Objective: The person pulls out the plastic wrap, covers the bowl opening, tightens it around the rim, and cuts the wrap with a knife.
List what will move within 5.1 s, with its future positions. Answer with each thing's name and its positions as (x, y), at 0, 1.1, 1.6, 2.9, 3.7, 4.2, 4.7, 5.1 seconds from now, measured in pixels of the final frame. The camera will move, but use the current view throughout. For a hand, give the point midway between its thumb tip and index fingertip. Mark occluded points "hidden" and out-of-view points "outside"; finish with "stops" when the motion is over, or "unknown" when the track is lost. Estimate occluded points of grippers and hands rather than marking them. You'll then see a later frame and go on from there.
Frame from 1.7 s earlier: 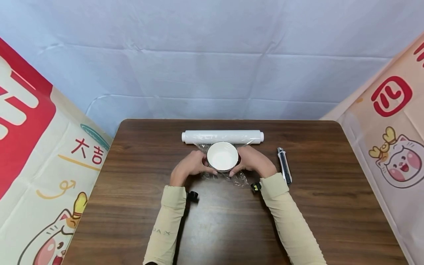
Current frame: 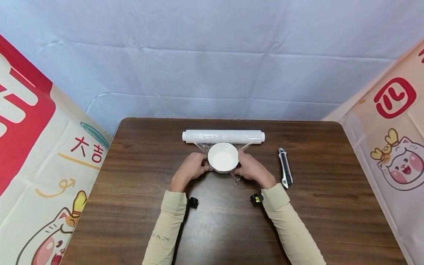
left hand: (214, 168) (209, 166) (209, 166) (198, 163) (210, 160) (208, 158) (211, 156) (212, 156)
right hand: (239, 164) (243, 160) (237, 161) (246, 156) (238, 157) (247, 161) (240, 155) (239, 156)

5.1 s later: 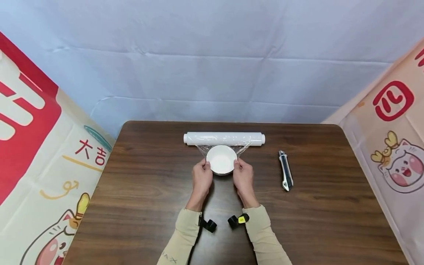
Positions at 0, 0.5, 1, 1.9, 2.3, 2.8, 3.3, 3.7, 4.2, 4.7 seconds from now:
left hand: (213, 158) (215, 159) (210, 161) (216, 162) (217, 162) (231, 162) stops
right hand: (240, 158) (241, 157) (244, 159) (242, 161) (257, 147) (258, 140) (257, 137) (257, 135) (257, 133) (263, 129)

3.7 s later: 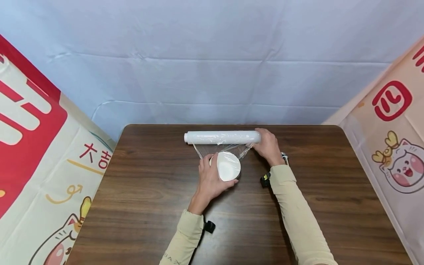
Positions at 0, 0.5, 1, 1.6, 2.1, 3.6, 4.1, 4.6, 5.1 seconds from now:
silver and black utility knife: (288, 170) (288, 170) (288, 170) (288, 170) (288, 170) (288, 170) (288, 170) (285, 171) (287, 159)
left hand: (232, 167) (233, 168) (231, 165) (198, 136) stops
right hand: (257, 137) (256, 134) (263, 131) (262, 131) (261, 131) (265, 135) (294, 153) (289, 172) (289, 158)

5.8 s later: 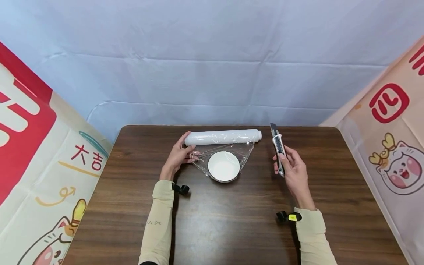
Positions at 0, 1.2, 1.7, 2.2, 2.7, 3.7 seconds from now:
silver and black utility knife: (280, 152) (227, 140) (217, 142) (215, 141) (215, 139) (217, 137)
right hand: (284, 149) (228, 140) (217, 142) (215, 142) (215, 140) (218, 140)

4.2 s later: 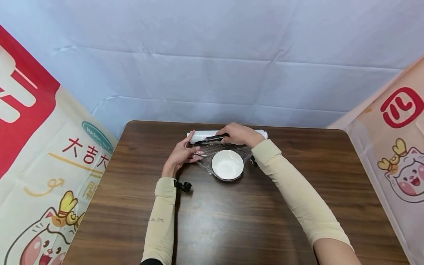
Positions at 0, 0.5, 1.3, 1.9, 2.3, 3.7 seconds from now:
silver and black utility knife: (222, 136) (225, 138) (236, 136) (253, 137) (245, 138) (266, 135)
right hand: (223, 140) (227, 141) (238, 140) (253, 139) (247, 140) (269, 139)

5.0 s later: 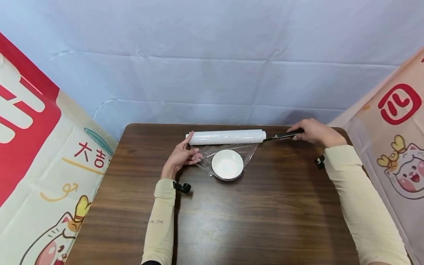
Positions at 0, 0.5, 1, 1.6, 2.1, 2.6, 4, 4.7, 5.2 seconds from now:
silver and black utility knife: (294, 133) (301, 145) (296, 156) (299, 157) (298, 160) (298, 164) (305, 173) stops
left hand: (201, 141) (200, 140) (198, 140) (233, 164) (232, 166) (231, 171) (203, 152) (230, 163) (228, 156)
right hand: (295, 135) (300, 145) (300, 155) (304, 156) (305, 157) (305, 161) (309, 176) (258, 168) (230, 164)

